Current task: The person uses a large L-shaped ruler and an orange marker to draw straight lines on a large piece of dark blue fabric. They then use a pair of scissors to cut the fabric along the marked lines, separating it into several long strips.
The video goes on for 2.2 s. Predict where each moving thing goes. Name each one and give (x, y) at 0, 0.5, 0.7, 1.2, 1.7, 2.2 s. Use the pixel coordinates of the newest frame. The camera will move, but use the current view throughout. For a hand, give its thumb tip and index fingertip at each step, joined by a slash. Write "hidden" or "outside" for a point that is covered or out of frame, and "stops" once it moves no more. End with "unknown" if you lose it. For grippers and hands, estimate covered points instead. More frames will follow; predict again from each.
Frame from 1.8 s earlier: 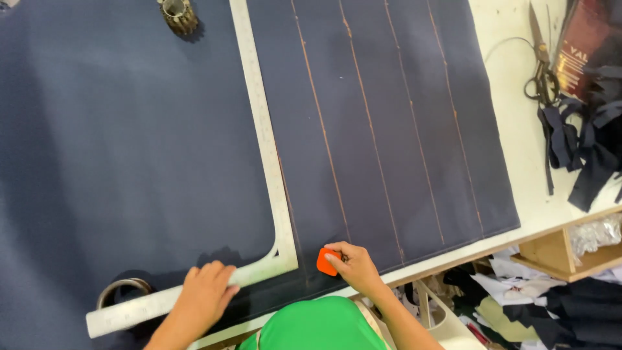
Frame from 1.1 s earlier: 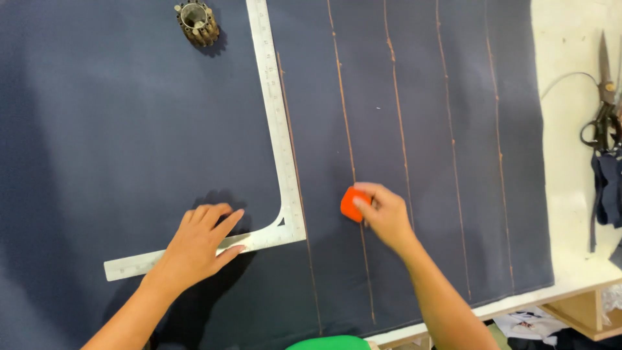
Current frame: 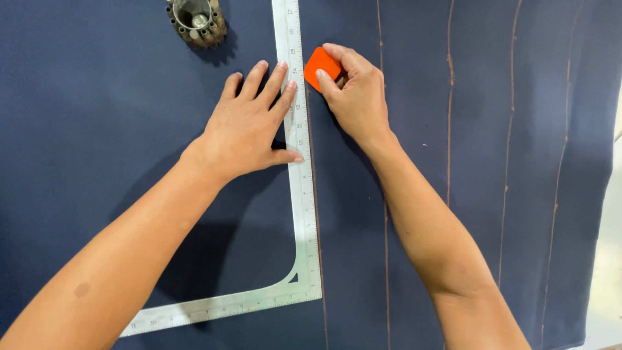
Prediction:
white L-shaped ruler: (302, 190) (301, 179) (301, 178) (298, 184) (300, 180) (309, 279)
orange tailor's chalk: (322, 69) (366, 218) (381, 266) outside outside outside
left hand: (300, 160)/(293, 82) (299, 154)/(292, 76) (298, 156)/(293, 78) (290, 169)/(284, 112) (215, 288)/(216, 258) outside

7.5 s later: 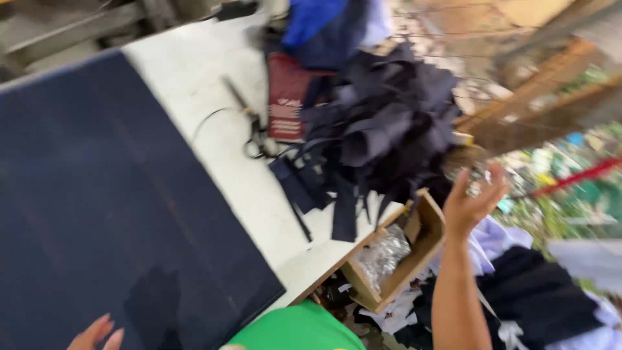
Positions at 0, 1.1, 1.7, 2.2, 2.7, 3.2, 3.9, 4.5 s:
black-handled scissors: (253, 122) (243, 119) outside outside outside (248, 335) (224, 304) (212, 290)
right hand: (469, 170)/(488, 175) (255, 129)/(263, 113) outside outside outside outside (234, 342)/(241, 337) (225, 331)/(243, 317)

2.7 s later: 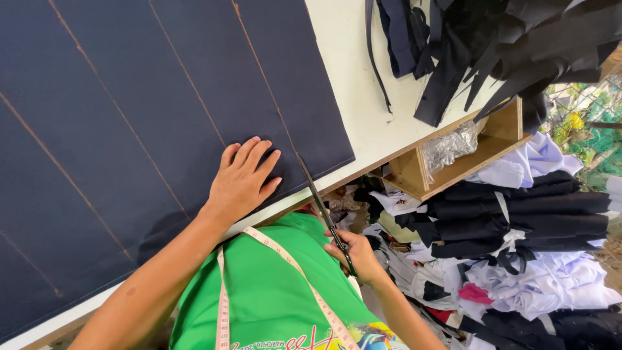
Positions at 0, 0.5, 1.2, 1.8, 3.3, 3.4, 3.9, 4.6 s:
black-handled scissors: (324, 211) (315, 193) (302, 158) (295, 140) (247, 42) (243, 39) outside outside
left hand: (280, 176)/(277, 153) (282, 180)/(278, 147) (281, 182)/(279, 149) (231, 58)/(228, 24) (233, 57)/(222, 13) stops
right hand: (326, 247)/(325, 236) (313, 226)/(314, 218) (301, 197)/(303, 194) (297, 185)/(310, 175) (261, 93)/(269, 103) (258, 90)/(267, 102) (240, 51)/(251, 70) (229, 19)/(244, 46)

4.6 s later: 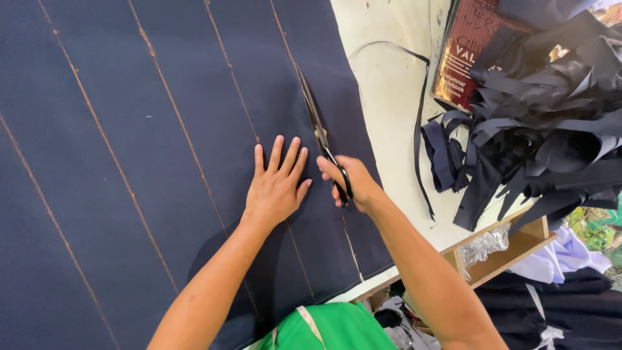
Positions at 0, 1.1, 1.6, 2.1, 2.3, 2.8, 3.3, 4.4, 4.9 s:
black-handled scissors: (321, 137) (299, 77) (291, 56) (286, 45) (283, 28) (274, 1) outside (380, 220) (404, 217)
dark blue fabric strip: hidden hidden hidden hidden hidden hidden (331, 90) (348, 104) (385, 178)
left hand: (311, 181)/(306, 150) (307, 181)/(303, 150) (306, 185)/(302, 154) (325, 173)/(325, 146) (325, 173)/(326, 146) (325, 172)/(326, 145) (324, 170)/(325, 144) (345, 167)/(346, 140) (287, 231)/(284, 214)
right hand: (319, 161)/(323, 174) (293, 96)/(300, 116) (284, 77)/(293, 98) (280, 64)/(291, 89) (275, 44)/(287, 73) (266, 11)/(278, 49) outside/(271, 29) (372, 239)/(387, 215) (403, 251)/(406, 229)

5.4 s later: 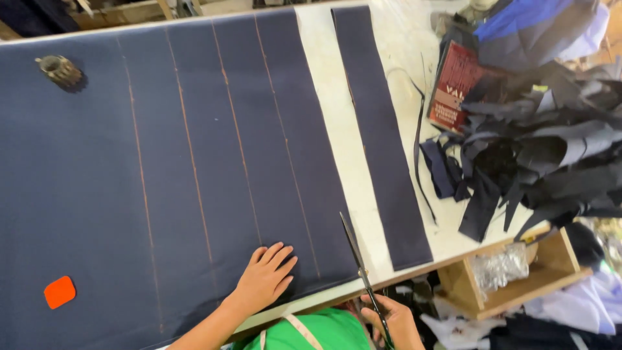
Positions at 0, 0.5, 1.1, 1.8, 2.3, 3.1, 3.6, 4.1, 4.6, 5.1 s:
black-handled scissors: (363, 275) outside (332, 339) (330, 337) (326, 310) (310, 261) (313, 257) (306, 232) (300, 205) (292, 179)
left hand: (291, 276)/(295, 260) (288, 276)/(292, 262) (291, 282)/(292, 262) (291, 283)/(292, 263) (290, 285)/(292, 260) (286, 293)/(291, 268) (304, 290)/(315, 272) (304, 296)/(314, 277) (305, 294)/(317, 271) (306, 294)/(319, 273)
right hand: (364, 311)/(362, 299) outside outside outside (319, 343)/(322, 340) (302, 288)/(307, 293) (309, 282)/(313, 298) (299, 255)/(303, 266) (292, 228)/(299, 240) (285, 196)/(292, 214)

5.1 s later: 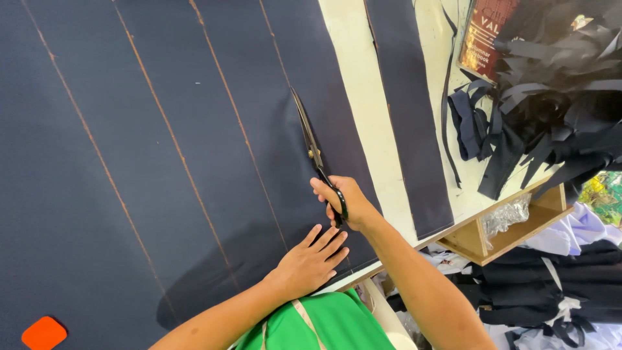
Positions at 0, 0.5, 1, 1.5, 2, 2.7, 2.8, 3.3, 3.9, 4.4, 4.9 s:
black-handled scissors: (315, 156) (308, 130) (296, 98) (289, 77) (277, 46) (266, 12) outside outside outside (362, 169) (388, 228)
dark blue fabric strip: hidden hidden hidden hidden hidden hidden hidden hidden (313, 89) (325, 106) (353, 99)
left hand: (335, 272)/(347, 249) (335, 275)/(347, 251) (334, 274)/(347, 251) (340, 264)/(347, 241) (329, 212)/(333, 185) (328, 212)/(332, 185) (328, 213)/(332, 186) (328, 213)/(332, 186) (327, 213)/(331, 187) (332, 215)/(338, 186) (355, 184)/(360, 162)
right hand: (311, 179)/(319, 197) (304, 151)/(314, 169) (290, 116)/(300, 137) (282, 96)/(293, 118) (268, 60)/(280, 91) (257, 24)/(272, 60) (254, 9)/(268, 51) outside/(256, 26) outside/(251, 4) (353, 197)/(357, 179) (381, 250)/(390, 229)

